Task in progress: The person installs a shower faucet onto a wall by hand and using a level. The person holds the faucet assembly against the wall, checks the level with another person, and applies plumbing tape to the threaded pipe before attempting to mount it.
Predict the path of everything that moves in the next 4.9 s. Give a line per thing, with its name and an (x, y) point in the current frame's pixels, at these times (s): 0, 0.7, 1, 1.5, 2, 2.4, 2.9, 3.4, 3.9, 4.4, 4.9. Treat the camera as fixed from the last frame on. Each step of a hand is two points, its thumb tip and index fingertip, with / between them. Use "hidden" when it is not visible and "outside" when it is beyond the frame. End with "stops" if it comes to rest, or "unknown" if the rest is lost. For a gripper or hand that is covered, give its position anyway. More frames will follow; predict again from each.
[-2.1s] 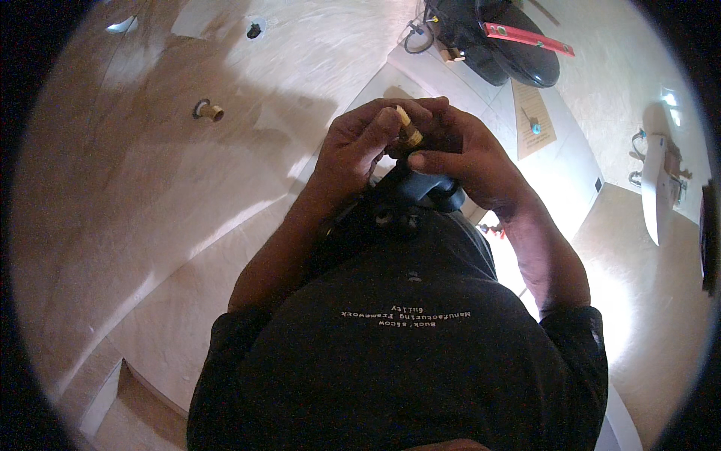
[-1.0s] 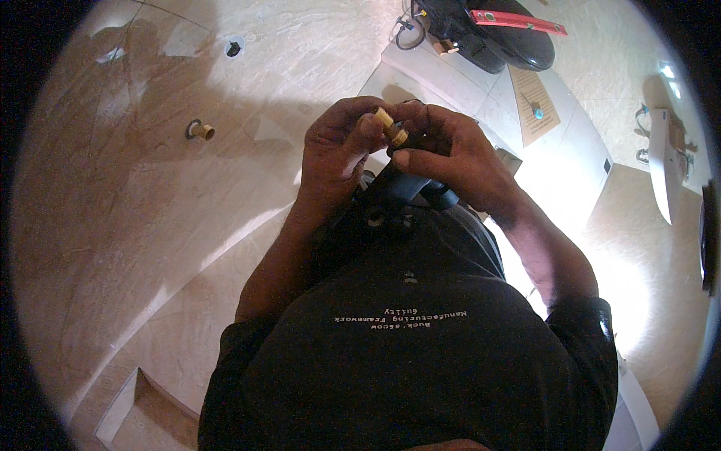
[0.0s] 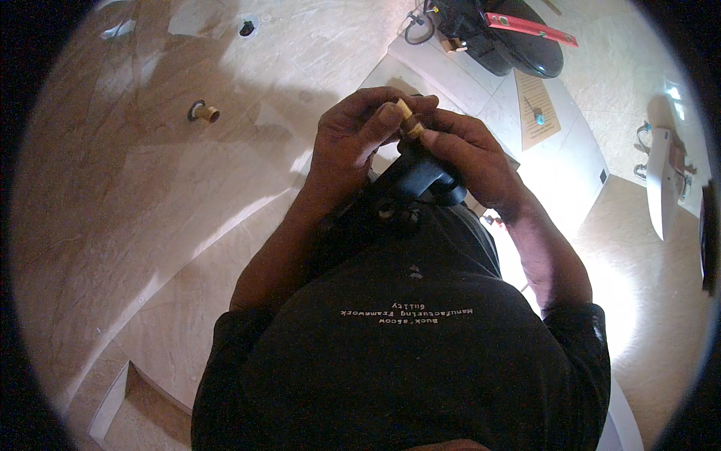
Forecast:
black shower faucet body: (400, 187) (401, 184) (399, 186) (394, 183) (381, 183) (390, 187) (387, 190) (390, 186) (389, 187) (410, 170) (419, 188)
brass offset connector: (409, 120) (407, 115) (405, 117) (391, 120) (365, 115) (367, 118) (373, 119) hidden hidden hidden hidden
left hand: (398, 107)/(407, 99) (396, 100)/(410, 96) (391, 102)/(408, 100) (389, 114)/(399, 104) (391, 139)/(393, 112) (393, 141)/(388, 112) (401, 135)/(397, 125) (380, 130)/(400, 100) (381, 124)/(386, 118) (390, 119)/(392, 108) (404, 122)/(397, 114)
right hand: (422, 143)/(400, 116) (422, 140)/(411, 126) (411, 143)/(415, 124) (415, 176)/(399, 152) (404, 182)/(393, 152) (409, 184)/(395, 151) (408, 190)/(394, 163) (411, 179)/(399, 162) (406, 179)/(396, 166) (423, 163)/(414, 155) (437, 171)/(414, 158)

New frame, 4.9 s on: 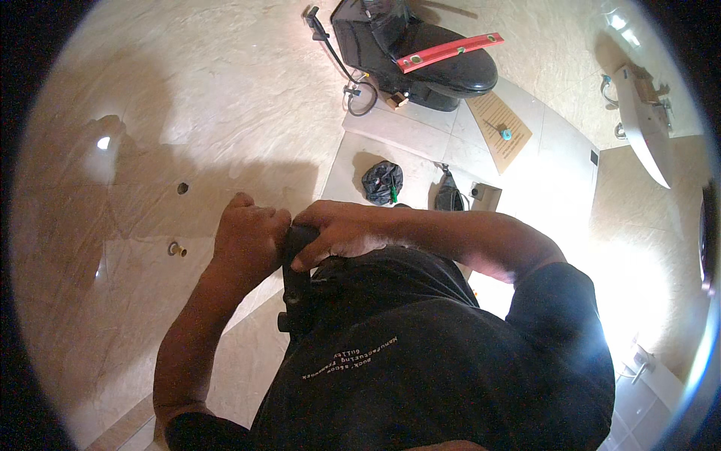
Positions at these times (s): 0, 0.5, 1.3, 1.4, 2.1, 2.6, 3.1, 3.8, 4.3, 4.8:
black shower faucet body: (300, 282) (306, 252) (287, 273) (289, 275) (293, 271) (285, 256) (275, 286) (272, 292) (272, 280) (270, 287)
brass offset connector: hidden (273, 197) (272, 225) (272, 229) (281, 214) (284, 195) (278, 231) (273, 238) (263, 221) (246, 220)
left hand: (285, 232)/(277, 228) (233, 194)/(254, 182) (257, 196)/(264, 225) (257, 199)/(265, 224) (254, 200)/(275, 203) (234, 266)/(259, 234) (240, 296)/(242, 286) (247, 308)/(247, 299) (238, 298)/(244, 290) (207, 230)/(238, 222)
right hand: (300, 268)/(301, 257) (313, 235)/(310, 224) (293, 270)/(301, 248) (295, 271)/(302, 249) (301, 251)/(304, 241) (306, 234)/(308, 229) (299, 232)/(285, 242) (288, 250)/(282, 256) (285, 231)/(281, 233) (260, 239)/(267, 238)

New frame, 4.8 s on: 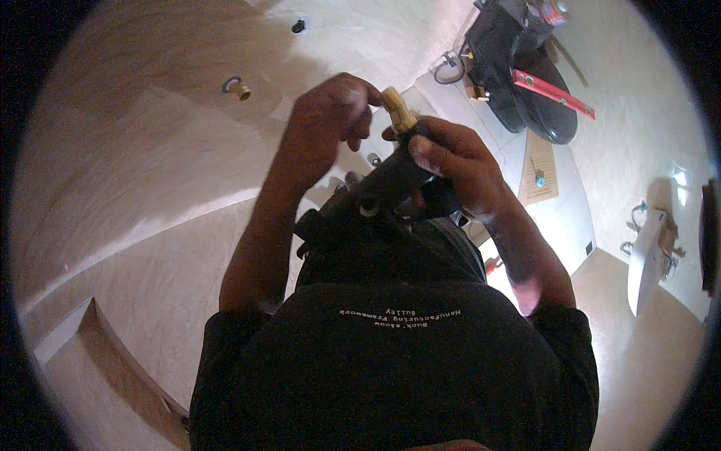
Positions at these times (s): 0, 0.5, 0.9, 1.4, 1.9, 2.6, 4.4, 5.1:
black shower faucet body: (374, 196) (371, 208) (371, 214) (373, 199) (368, 192) (392, 188) (383, 180) (366, 177)
brass offset connector: (398, 110) (394, 148) (395, 154) (386, 131) (385, 131) (419, 137) (410, 114) (391, 109)
left hand: (360, 88)/(375, 105) (404, 105)/(378, 139) (398, 112)/(378, 141) (411, 115)/(378, 139) (414, 118)/(390, 136) (440, 112)/(418, 137) (364, 64)/(403, 96) (389, 97)/(406, 109)
right hand: (416, 142)/(397, 142) (401, 171)/(394, 165) (400, 176)/(387, 166) (391, 178)/(395, 162) (381, 201)/(385, 165) (422, 157)/(426, 147) (424, 135)/(405, 145) (392, 151)/(387, 148)

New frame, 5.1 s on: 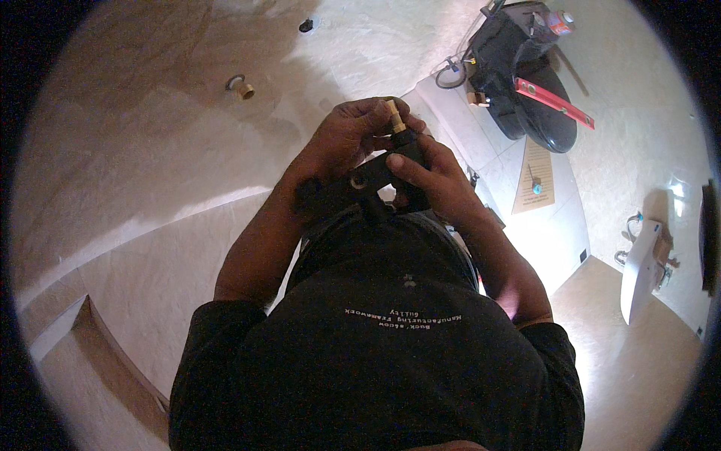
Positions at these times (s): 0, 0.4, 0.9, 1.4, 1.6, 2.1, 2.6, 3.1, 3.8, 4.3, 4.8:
black shower faucet body: (366, 184) (363, 183) (332, 127) (303, 101) (304, 97) (301, 96) (295, 93) stops
brass offset connector: (394, 116) (392, 116) (362, 67) (320, 43) (321, 43) (318, 41) (313, 38) stops
left hand: (393, 104)/(409, 116) (391, 102)/(402, 117) (250, 132)/(277, 122) (267, 130)/(264, 114) (264, 124)/(266, 109) (270, 123)/(264, 107) (266, 119)/(259, 107) (261, 118)/(257, 107) (258, 108)/(262, 98) (246, 106)/(266, 98) (242, 107)/(262, 95)
right hand: (393, 159)/(388, 154) (388, 159)/(385, 153) (362, 93)/(360, 104) (332, 62)/(330, 74) (336, 63)/(332, 72) (333, 60)/(330, 67) (325, 56)/(325, 66) stops

